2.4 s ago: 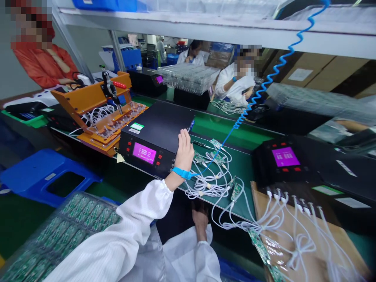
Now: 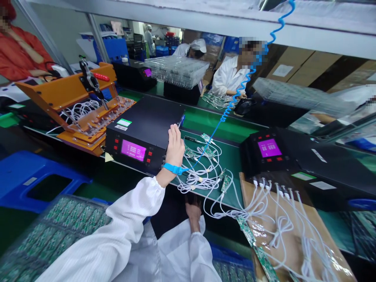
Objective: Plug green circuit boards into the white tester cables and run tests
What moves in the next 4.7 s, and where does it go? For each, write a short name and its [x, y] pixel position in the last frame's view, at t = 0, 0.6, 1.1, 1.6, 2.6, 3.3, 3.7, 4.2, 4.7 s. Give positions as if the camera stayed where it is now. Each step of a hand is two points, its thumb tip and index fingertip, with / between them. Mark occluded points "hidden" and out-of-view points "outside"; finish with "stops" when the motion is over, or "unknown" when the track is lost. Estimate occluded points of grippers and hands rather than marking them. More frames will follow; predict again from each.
green circuit board: [190, 154] [190, 154] [190, 154] [190, 154] hidden [191, 152] [196, 154] [217, 146] [213, 146]
left hand: [180, 143]/[181, 137] [180, 143]/[180, 136] [180, 143]/[180, 137] [180, 143]/[180, 137] [191, 146]/[193, 144] [190, 149]/[187, 153] [197, 144]/[193, 157] [209, 157]/[205, 164] [207, 152]/[206, 161]

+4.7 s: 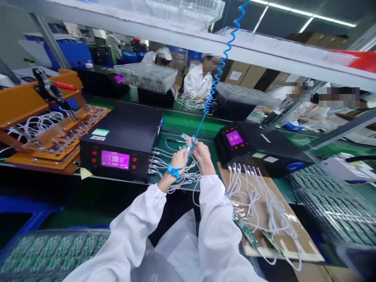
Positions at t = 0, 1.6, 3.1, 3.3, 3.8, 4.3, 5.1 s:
green circuit board: [193, 143] [193, 147] [199, 139] [192, 136] [177, 135] [188, 141] [196, 129]
green circuit board: [190, 146] [191, 147] [198, 140] [192, 137] [176, 136] [188, 143] [195, 130]
green circuit board: [173, 140] [173, 140] [173, 140] [173, 140] [171, 137] [186, 140] [195, 128]
left hand: [189, 150]/[189, 158] [188, 137]/[188, 147] [189, 147]/[193, 151] [187, 151]/[187, 149] [173, 139]/[169, 135] [180, 134]/[185, 142] [193, 136]/[194, 140]
right hand: [190, 138]/[191, 138] [192, 147]/[190, 144] [199, 131]/[199, 133] [188, 131]/[190, 131] [175, 140]/[173, 136] [190, 145]/[183, 138] [193, 123]/[198, 128]

